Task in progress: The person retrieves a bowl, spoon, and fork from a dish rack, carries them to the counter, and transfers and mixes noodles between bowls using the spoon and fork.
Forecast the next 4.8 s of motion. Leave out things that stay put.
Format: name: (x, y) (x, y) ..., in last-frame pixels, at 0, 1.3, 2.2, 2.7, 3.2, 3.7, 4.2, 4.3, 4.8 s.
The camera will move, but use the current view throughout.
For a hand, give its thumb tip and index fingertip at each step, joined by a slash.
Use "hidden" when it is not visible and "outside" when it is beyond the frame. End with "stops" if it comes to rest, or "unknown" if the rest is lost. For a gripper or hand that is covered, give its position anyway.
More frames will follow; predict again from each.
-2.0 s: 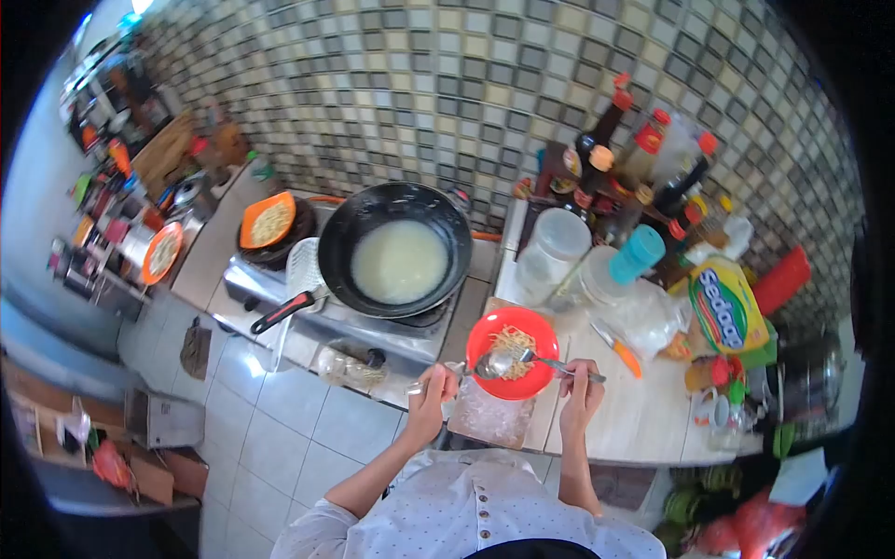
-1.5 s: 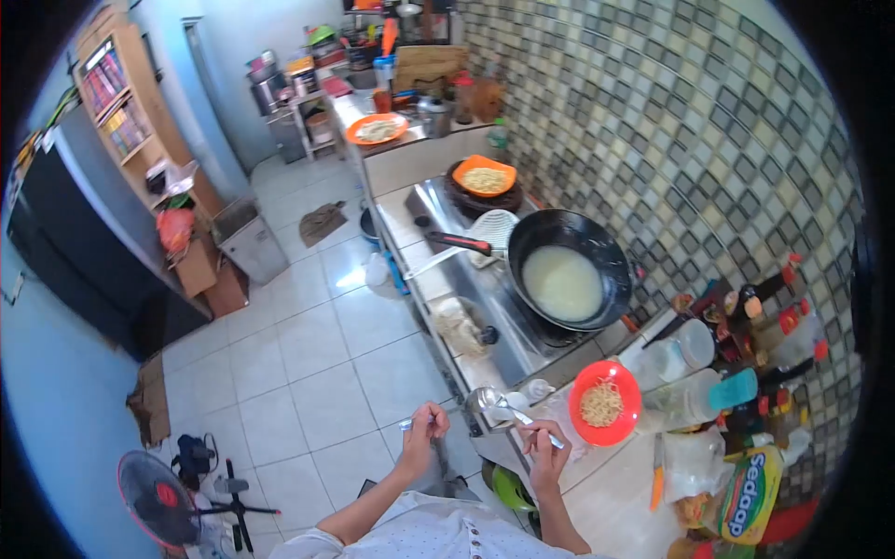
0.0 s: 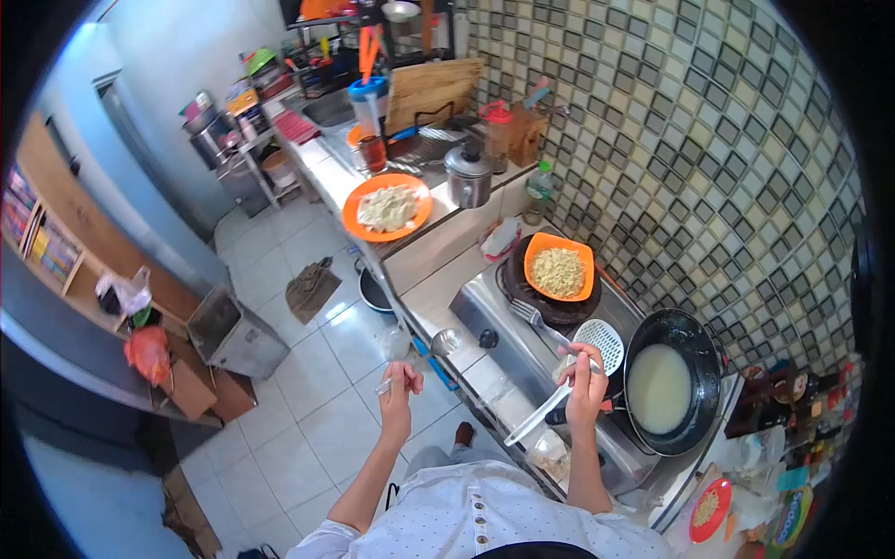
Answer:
metal spoon: (421, 358) (495, 239) (505, 234) (502, 236) stops
metal fork: (554, 334) (589, 274) (573, 262) (557, 249) (560, 245) (558, 248) (561, 244) (564, 247) (571, 273)
left hand: (398, 364)/(411, 377) (481, 228)/(483, 246) (492, 222)/(493, 241) stops
right hand: (585, 353)/(572, 348) (605, 291)/(594, 288) (594, 273)/(581, 276) (558, 254)/(557, 255) (559, 248)/(561, 252) (560, 251)/(559, 256) (556, 241)/(558, 246) (562, 243)/(559, 249) (583, 284)/(578, 282)

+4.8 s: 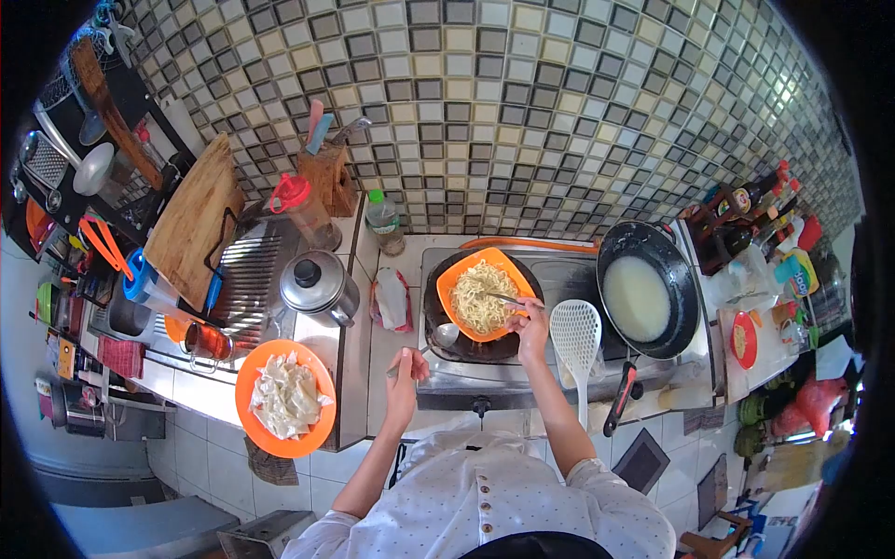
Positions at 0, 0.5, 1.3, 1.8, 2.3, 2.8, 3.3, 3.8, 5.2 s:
metal spoon: (427, 348) (427, 349) (425, 349) (425, 347) (440, 335) (517, 363) (686, 443) (748, 415) (762, 351)
metal fork: (509, 299) (531, 293) (513, 305) (529, 291) (544, 285) (593, 352) (722, 441) (766, 423) (772, 335)
clump of noodles: hidden hidden hidden hidden (500, 270) (555, 336) (713, 427) (765, 406) (770, 336)
left hand: (405, 350)/(423, 363) (407, 349)/(422, 364) (404, 351)/(420, 365) (406, 350)/(421, 362) (420, 336)/(435, 349) (489, 361)/(500, 376) (672, 444)/(669, 455) (744, 412)/(740, 423) (761, 349)/(757, 362)
right hand: (531, 301)/(522, 301) (566, 302)/(557, 300) (523, 304)/(515, 309) (562, 296)/(554, 294) (589, 295)/(579, 292) (637, 369)/(631, 369) (741, 453)/(737, 454) (776, 437)/(774, 436) (776, 332)/(771, 333)

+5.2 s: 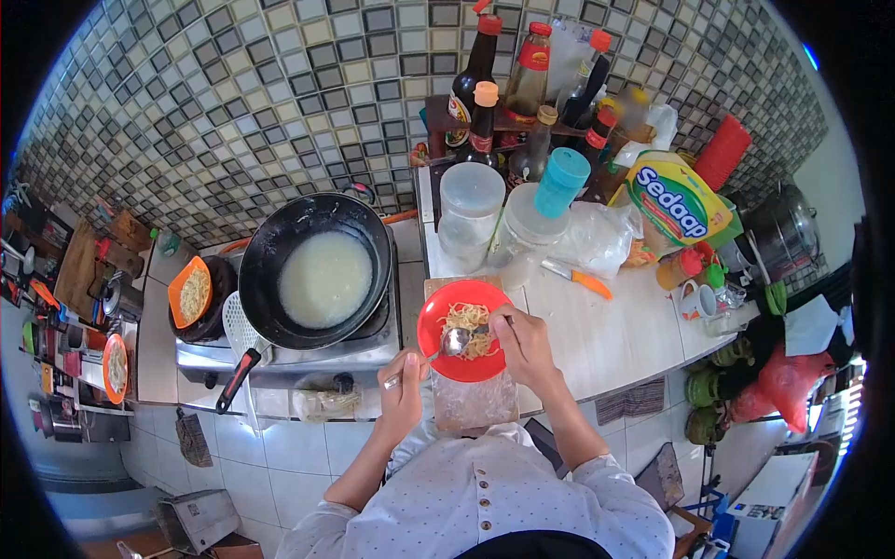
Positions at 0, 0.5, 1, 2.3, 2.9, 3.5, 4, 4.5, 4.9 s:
metal fork: (491, 326) (484, 334) (487, 338) (505, 333) (512, 331) (499, 336) (508, 334) (525, 327) (522, 316)
right hand: (497, 319)/(493, 321) (490, 333)/(490, 329) (496, 339)/(497, 334) (527, 323)/(516, 331) (538, 326)/(529, 333) (520, 335)/(518, 338) (542, 324)/(529, 334) (560, 307)/(545, 324) (561, 303)/(545, 315)

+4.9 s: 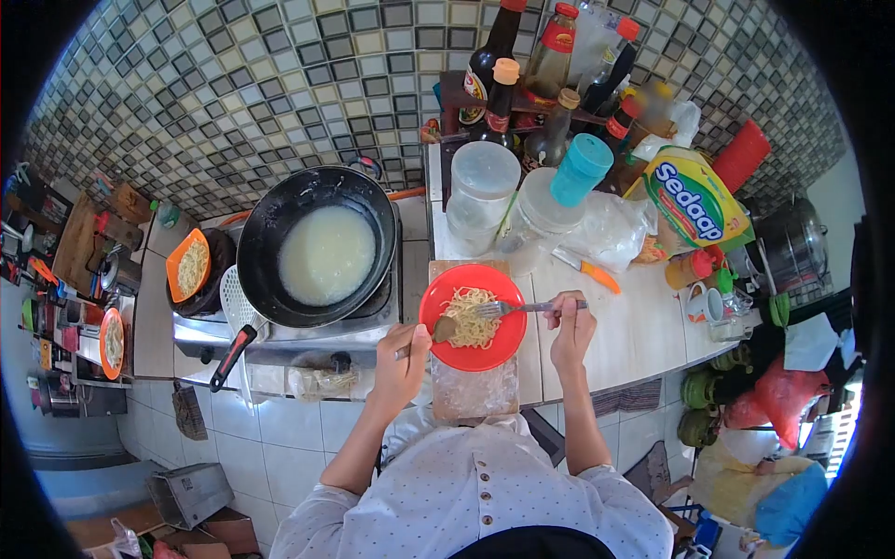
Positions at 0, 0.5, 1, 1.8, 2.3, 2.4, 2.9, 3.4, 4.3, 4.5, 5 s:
metal spoon: (427, 340) (432, 329) (425, 325) (412, 323) (425, 332) (421, 330) (418, 334) (420, 333) (425, 336) (426, 333) (432, 329)
metal fork: (530, 307) (509, 318) (522, 325) (537, 322) (530, 328) (532, 326) (503, 338) (522, 331) (531, 324) (515, 330) (527, 314)
left hand: (421, 328)/(423, 350) (423, 319)/(426, 341) (412, 315)/(418, 337) (387, 311)/(398, 336) (413, 315)/(421, 337) (408, 316)/(415, 339) (397, 318)/(401, 348) (412, 322)/(414, 344) (409, 323)/(416, 345) (412, 317)/(420, 338) (414, 316)/(421, 339)
right hand: (572, 296)/(555, 308) (548, 300)/(533, 313) (566, 304)/(550, 320) (587, 303)/(567, 317) (568, 309)/(555, 324) (572, 309)/(557, 324) (534, 334)/(521, 341) (560, 322)/(546, 334) (577, 310)/(558, 324) (560, 311)/(544, 326) (575, 303)/(557, 313)

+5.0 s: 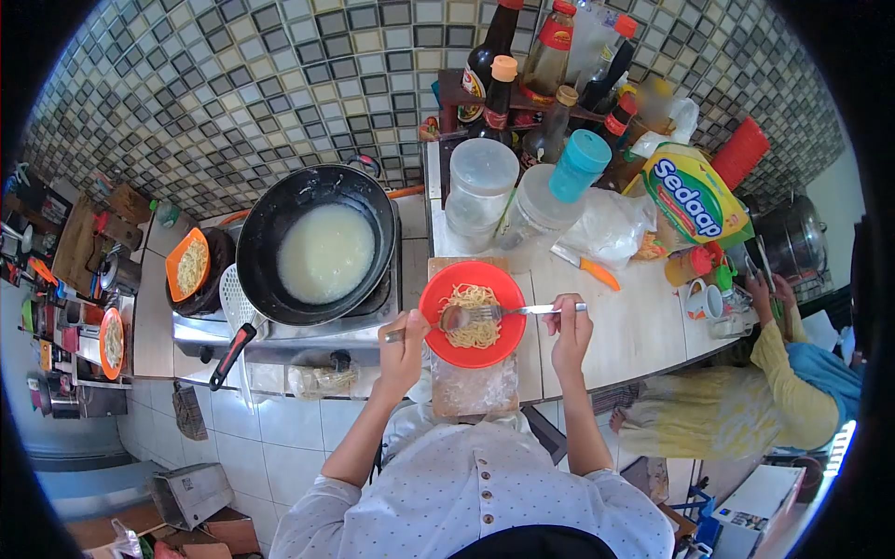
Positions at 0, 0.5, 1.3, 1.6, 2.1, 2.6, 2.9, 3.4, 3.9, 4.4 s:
metal spoon: (431, 326) (431, 320) (410, 344) (406, 371) (217, 438) (157, 448) (139, 416) (121, 350) (113, 329) (119, 325)
metal fork: (526, 310) (527, 305) (551, 315) (545, 322) (351, 367) (172, 407) (146, 352) (136, 313) (166, 291) (180, 276)
left hand: (413, 312)/(420, 336) (414, 304)/(422, 328) (380, 345)/(397, 367) (359, 378)/(378, 396) (193, 457)/(214, 466) (150, 466)/(164, 468) (132, 429)/(143, 434) (112, 357)/(121, 365) (104, 331)/(111, 340) (111, 325)/(117, 335)
right hand: (574, 299)/(556, 309) (573, 297)/(556, 305) (591, 309)/(576, 315) (589, 329)/(574, 332) (407, 398)/(394, 395) (186, 404)/(188, 406) (155, 351)/(159, 350) (141, 325)/(145, 321) (171, 301)/(173, 296) (185, 276)/(188, 276)

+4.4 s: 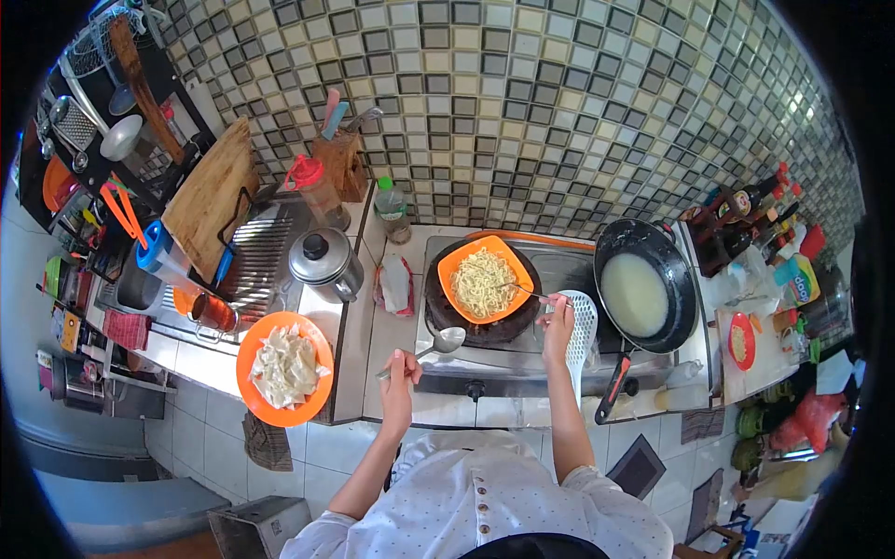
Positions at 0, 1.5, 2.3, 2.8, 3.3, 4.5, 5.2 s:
metal spoon: (425, 352) (432, 336) (432, 339) (435, 338) (431, 336) (429, 333) (459, 290)
metal fork: (533, 293) (512, 294) (525, 296) (514, 293) (514, 293) (507, 309) (505, 314)
left hand: (396, 350)/(409, 370) (409, 331)/(418, 352) (411, 335)/(419, 354) (412, 334)/(421, 352) (409, 331)/(418, 350) (410, 327)/(418, 348) (445, 287)/(450, 307)
right hand: (565, 297)/(551, 296) (517, 298)/(512, 293) (536, 298)/(531, 293) (518, 310)/(512, 303) (524, 299)/(524, 292) (511, 325)/(517, 319) (507, 329)/(511, 321)

